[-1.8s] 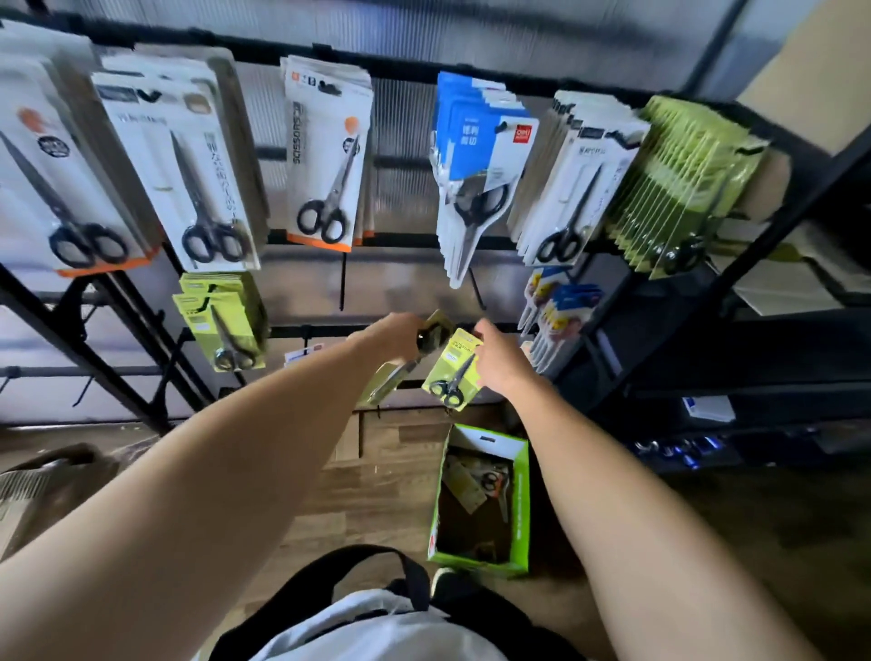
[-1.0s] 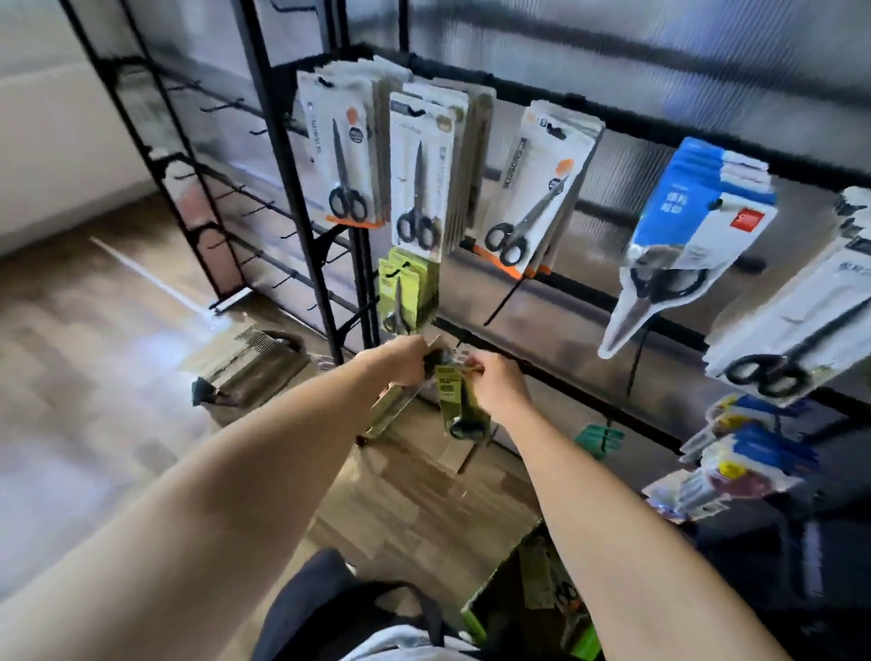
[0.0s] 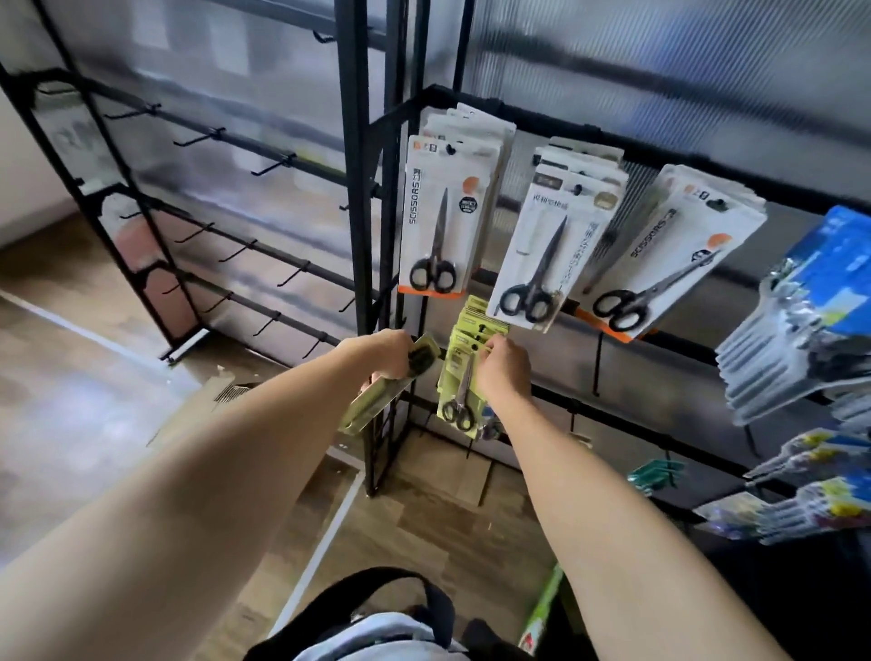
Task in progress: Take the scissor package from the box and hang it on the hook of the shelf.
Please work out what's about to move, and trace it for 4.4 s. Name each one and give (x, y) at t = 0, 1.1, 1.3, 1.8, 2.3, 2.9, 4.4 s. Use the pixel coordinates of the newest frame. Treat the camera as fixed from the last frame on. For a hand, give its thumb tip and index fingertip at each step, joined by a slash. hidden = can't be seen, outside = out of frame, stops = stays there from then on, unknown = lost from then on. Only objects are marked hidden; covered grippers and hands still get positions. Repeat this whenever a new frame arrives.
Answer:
small green scissor package: (482, 382) (463, 369) stops
larger green scissor package: (388, 386) (565, 446) (595, 470) (665, 472) (675, 489) (674, 511) (681, 469)
left hand: (389, 368)/(400, 365) (531, 418)/(552, 410) (606, 441)/(619, 429) (720, 432)/(718, 424) (705, 463)/(706, 449) (704, 466)/(694, 458) (718, 467)/(702, 455)
right hand: (493, 352)/(490, 351) (618, 477)/(620, 453) (675, 515)/(685, 480) (722, 473)/(715, 461) (757, 490)/(751, 481) (761, 501)/(754, 469) (767, 459)/(761, 455)

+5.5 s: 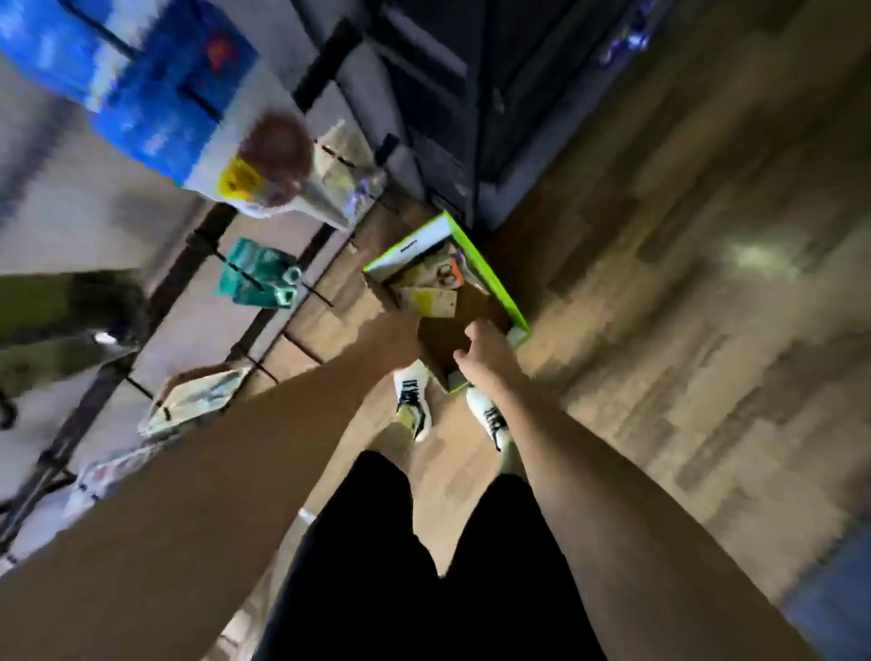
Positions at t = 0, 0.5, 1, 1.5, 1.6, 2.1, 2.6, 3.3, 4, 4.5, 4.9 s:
pale card of blue-orange scissors: (429, 301) (429, 301) (429, 301) (435, 315) (433, 318) (428, 316) (429, 301) (265, 394) (185, 421) (158, 258) (173, 276)
blue package of pink scissors: hidden (491, 335) (491, 335) (470, 319) (464, 321) (463, 320) (465, 300) (338, 325) (315, 378) (311, 196) (301, 195)
left hand: (412, 340)/(412, 320) (432, 334)/(436, 321) unknown
right hand: (459, 350)/(468, 333) (471, 350)/(477, 338) (459, 332)/(468, 320) (454, 332)/(465, 316) (461, 329)/(479, 316) (458, 326)/(469, 324) (464, 291)/(463, 306) (341, 303)/(344, 280) (290, 315)/(283, 278) (277, 79)/(269, 33) (255, 77)/(264, 82)

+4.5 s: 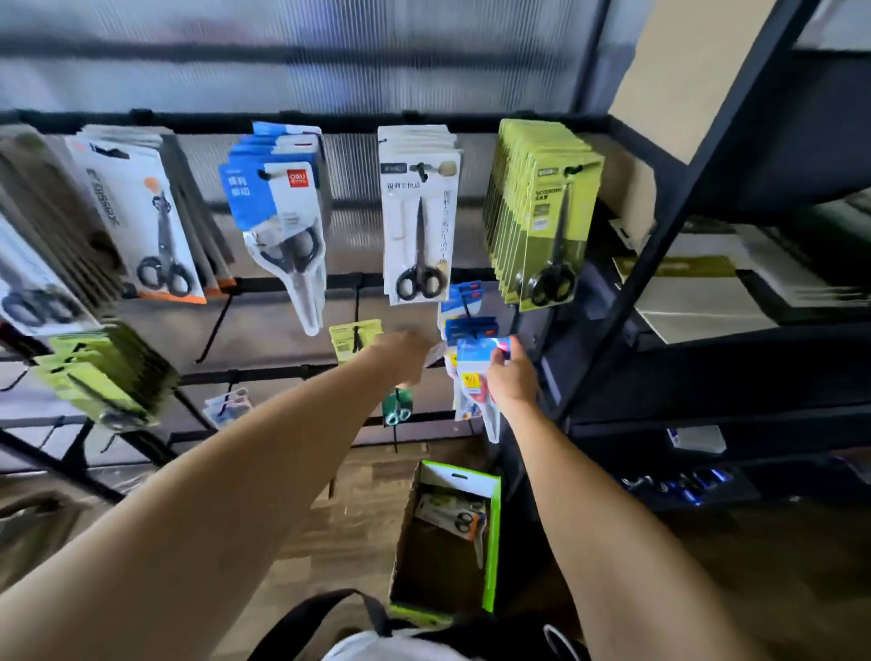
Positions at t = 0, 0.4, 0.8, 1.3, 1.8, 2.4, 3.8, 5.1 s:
pale card of blue-orange scissors: (426, 354) (426, 360) (431, 357) (391, 396) (291, 425) (207, 449) (278, 447) (180, 401)
blue package of pink scissors: (480, 377) (476, 376) (473, 368) (470, 359) stops
left hand: (406, 367)/(425, 342) (403, 373)/(415, 356) (409, 370)/(419, 350) (370, 392)/(383, 389) (240, 417)/(253, 400) (143, 413)/(157, 404) (227, 431)/(239, 426) (147, 377)/(177, 361)
right hand: (502, 350)/(507, 341) (496, 345)/(495, 347) (488, 357)/(512, 358) (408, 378)/(406, 411) (332, 420)/(321, 395) (224, 398)/(230, 393) (287, 422)/(290, 421) (211, 365)/(196, 367)

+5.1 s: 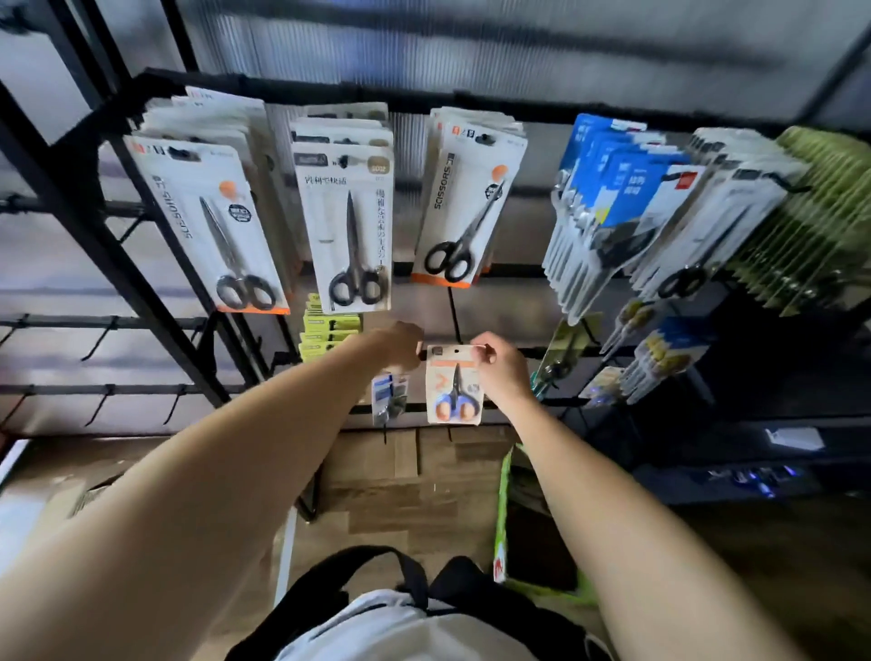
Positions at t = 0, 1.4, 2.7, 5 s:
pale card of blue-orange scissors: (455, 384) (448, 339) stops
left hand: (409, 359)/(420, 343) (422, 348)/(428, 336) (597, 472)/(596, 469) unknown
right hand: (477, 351)/(469, 352) (469, 315)/(474, 316) (638, 530)/(649, 520) unknown

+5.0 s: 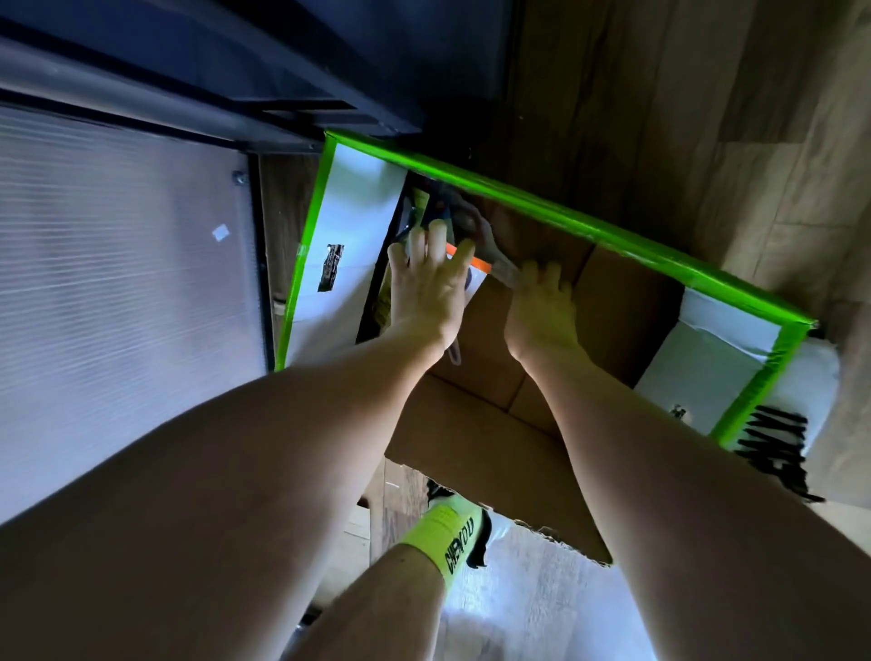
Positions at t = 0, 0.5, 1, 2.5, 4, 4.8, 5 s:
blue package of pink scissors: (476, 236) (489, 269) (503, 307) hidden hidden hidden hidden

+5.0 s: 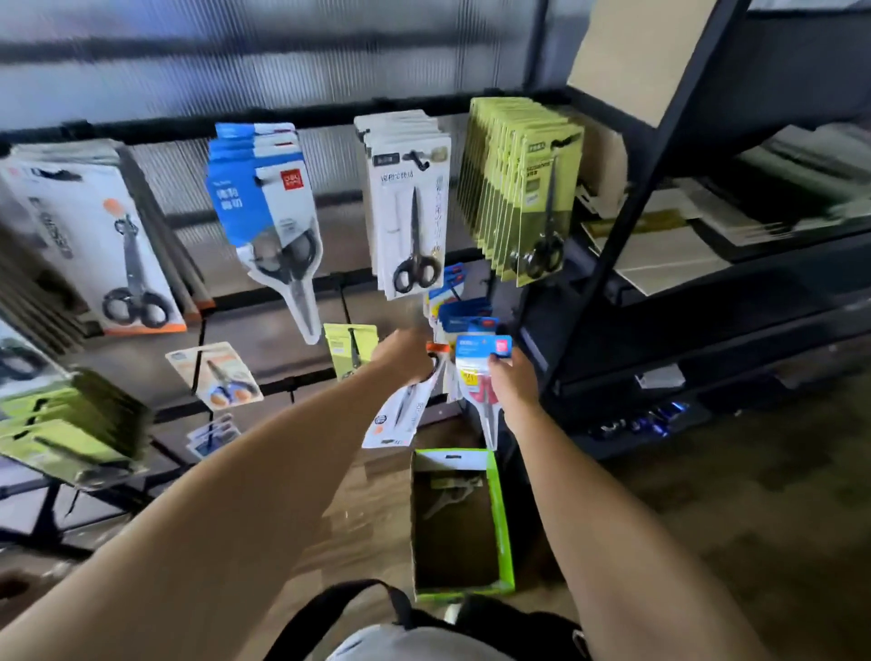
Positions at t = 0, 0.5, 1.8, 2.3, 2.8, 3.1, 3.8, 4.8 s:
blue package of pink scissors: (482, 377) (483, 357) (448, 339) stops
white-orange package of black scissors: (406, 402) (424, 391) (325, 432) (236, 471) (204, 517) (119, 479) outside outside
left hand: (416, 361)/(433, 345) (431, 343)/(445, 331) (289, 395)/(289, 387) (129, 476)/(135, 465) (117, 487)/(136, 478) (45, 469)/(77, 458) outside outside
right hand: (499, 362)/(493, 358) (487, 330)/(487, 335) (364, 452)/(360, 440) (281, 469)/(259, 453) (213, 454)/(219, 441) (153, 428)/(138, 411) outside outside

